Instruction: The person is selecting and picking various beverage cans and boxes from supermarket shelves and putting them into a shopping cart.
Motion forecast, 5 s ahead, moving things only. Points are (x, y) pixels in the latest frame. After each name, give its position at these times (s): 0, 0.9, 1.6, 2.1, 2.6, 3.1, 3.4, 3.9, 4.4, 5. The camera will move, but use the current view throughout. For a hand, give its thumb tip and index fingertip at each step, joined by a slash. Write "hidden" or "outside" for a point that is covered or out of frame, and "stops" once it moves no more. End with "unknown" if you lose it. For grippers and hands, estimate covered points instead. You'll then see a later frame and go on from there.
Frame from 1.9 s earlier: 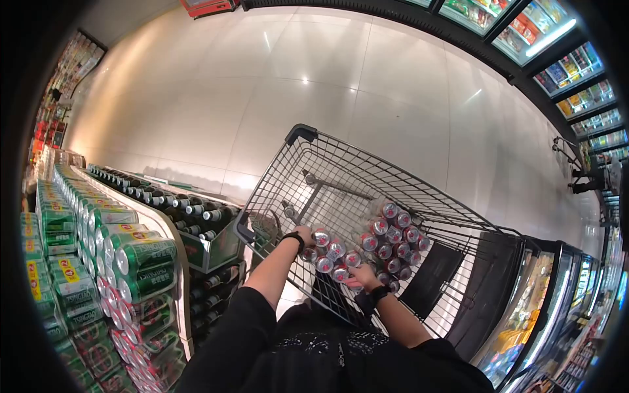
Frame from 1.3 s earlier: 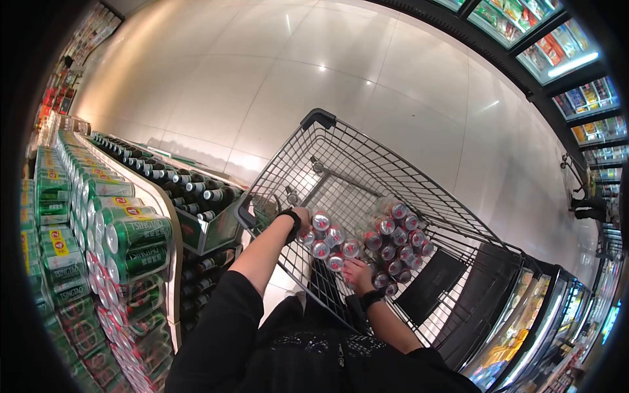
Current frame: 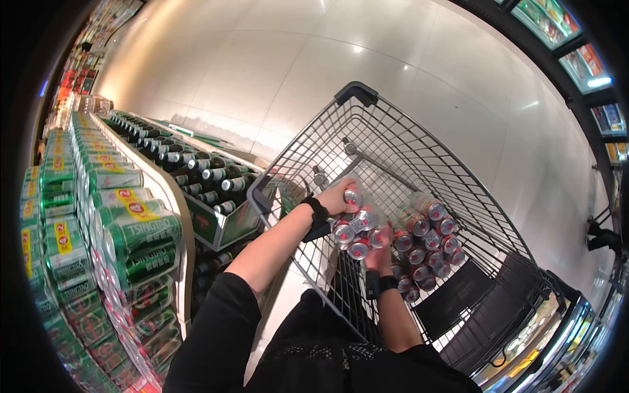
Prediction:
shrink-wrapped six-pack of green and red beer cans: (361, 222) hidden outside (124, 384) (124, 373) (125, 385) stops

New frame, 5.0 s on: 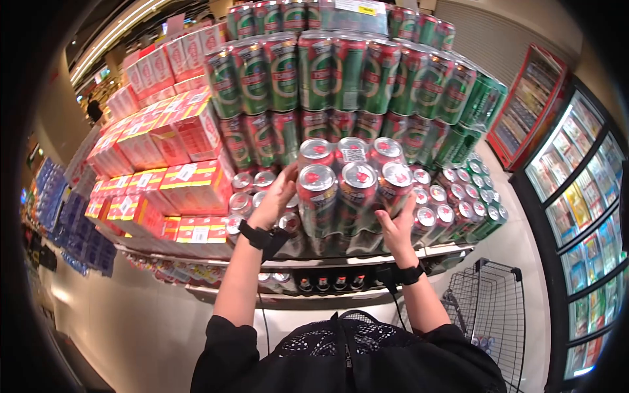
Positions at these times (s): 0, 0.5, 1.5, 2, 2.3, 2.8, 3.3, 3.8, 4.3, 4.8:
shrink-wrapped six-pack of green and red beer cans: (354, 180) (353, 183) (337, 179) (337, 180) (335, 178) (336, 180) (273, 169) (255, 153) stops
left hand: (292, 182)/(300, 162) (303, 179)/(300, 159) (296, 212)/(290, 186) (299, 214)/(291, 188) (339, 236)/(292, 201) (337, 215)/(283, 181) (255, 196)/(233, 163) (236, 181)/(213, 152) (231, 182)/(208, 153) (227, 181)/(192, 147)
right hand: (372, 211)/(400, 184) (385, 198)/(405, 171) (377, 176)/(376, 152) (377, 176)/(375, 151) (376, 176)/(374, 153) (365, 197)/(383, 163) (296, 199)/(324, 158) (273, 181)/(299, 141) (268, 181)/(295, 142) (271, 190)/(298, 145)

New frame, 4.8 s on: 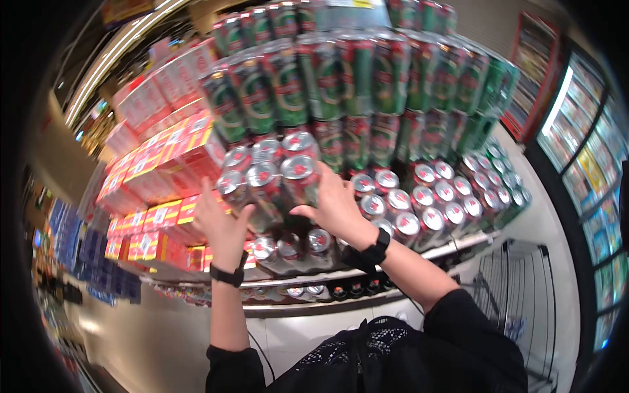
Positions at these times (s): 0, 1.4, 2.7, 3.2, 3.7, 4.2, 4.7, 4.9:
shrink-wrapped six-pack of green and red beer cans: hidden (519, 327) (507, 307) (509, 306) (564, 288) (560, 234) (408, 192) (401, 184)
left hand: (247, 208)/(204, 181) (514, 322)/(508, 325) (503, 288)/(498, 290) (506, 287)/(504, 292) (565, 263)/(563, 265) (546, 218)/(545, 222) (340, 171)/(349, 169) (338, 167)/(345, 164)
right hand: (296, 213)/(317, 161) (522, 333)/(524, 335) (514, 317)/(513, 320) (518, 317)/(517, 317) (570, 318)/(570, 311) (584, 244)/(573, 229) (464, 169)/(453, 165) (453, 163)/(442, 159)

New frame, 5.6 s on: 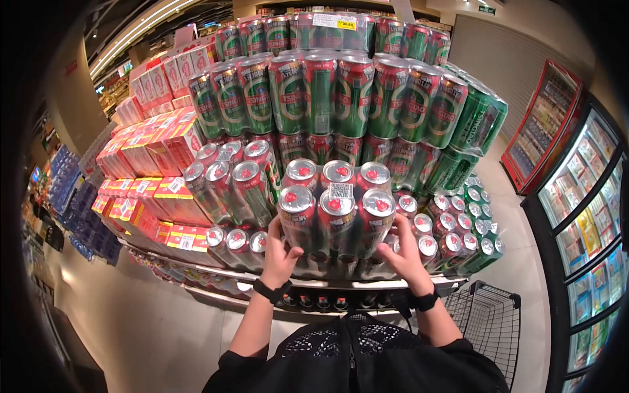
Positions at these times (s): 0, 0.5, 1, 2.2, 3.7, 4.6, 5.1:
shrink-wrapped six-pack of green and red beer cans: (336, 206) (333, 193) (331, 192) (317, 186) hidden hidden hidden
shrink-wrapped six-pack of green and red beer cans: (427, 382) (427, 382) (427, 382) (427, 382) (427, 382) (426, 383) (438, 367)
shrink-wrapped six-pack of green and red beer cans: hidden hidden hidden hidden (470, 392) (487, 388) (487, 388)
left hand: (301, 252)/(280, 211) (310, 212)/(293, 199) (308, 208)/(292, 198) (297, 219)/(263, 191) (494, 360)/(504, 353) (433, 371)/(432, 366) (445, 354)/(443, 348)
right hand: (374, 244)/(388, 213) (364, 214)/(381, 195) (365, 211)/(382, 192) (339, 217)/(367, 187) (472, 392)/outside outside (435, 382)/(430, 382)

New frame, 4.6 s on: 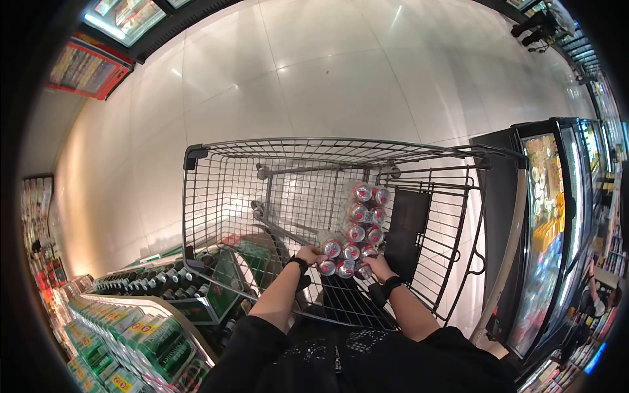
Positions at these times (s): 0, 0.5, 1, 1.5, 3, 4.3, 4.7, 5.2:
shrink-wrapped six-pack of green and red beer cans: (347, 260) (320, 253) (284, 254) outside outside outside outside outside
left hand: (328, 259)/(321, 256) (300, 249)/(292, 247) (256, 250)/(251, 251) outside outside outside outside outside
right hand: (362, 257)/(363, 253) (344, 260)/(344, 258) (347, 240)/(342, 240) outside outside outside outside outside

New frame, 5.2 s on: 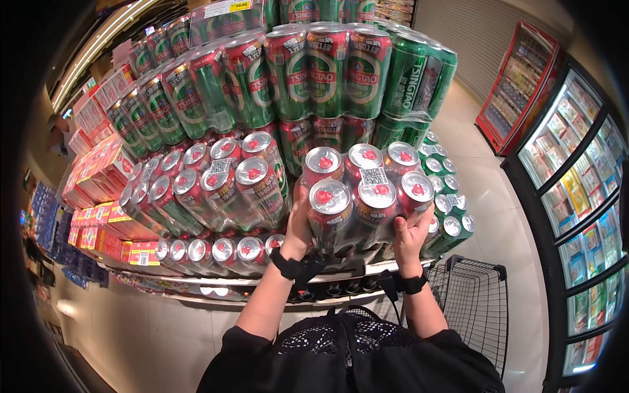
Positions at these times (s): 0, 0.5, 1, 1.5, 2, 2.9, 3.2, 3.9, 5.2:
shrink-wrapped six-pack of green and red beer cans: (369, 195) (351, 196) (347, 200) (376, 185) (367, 181) (344, 164) stops
shrink-wrapped six-pack of green and red beer cans: hidden hidden hidden hidden hidden hidden hidden (439, 373) (521, 336)
left hand: (299, 189)/(322, 183) (319, 235)/(294, 215) (313, 244)/(293, 223) (326, 175)/(328, 159) (341, 234)/(311, 202) (305, 218)/(283, 177) (443, 316)/(461, 296) (428, 370)/(425, 371) (517, 317)/(512, 314)
right hand: (396, 218)/(423, 190) (405, 161)/(381, 154) (410, 161)/(378, 158) (420, 206)/(428, 183) (404, 205)/(418, 185) (367, 209)/(410, 175) (522, 330)/(529, 329) (459, 372)/(463, 374) (531, 362)/(525, 364)

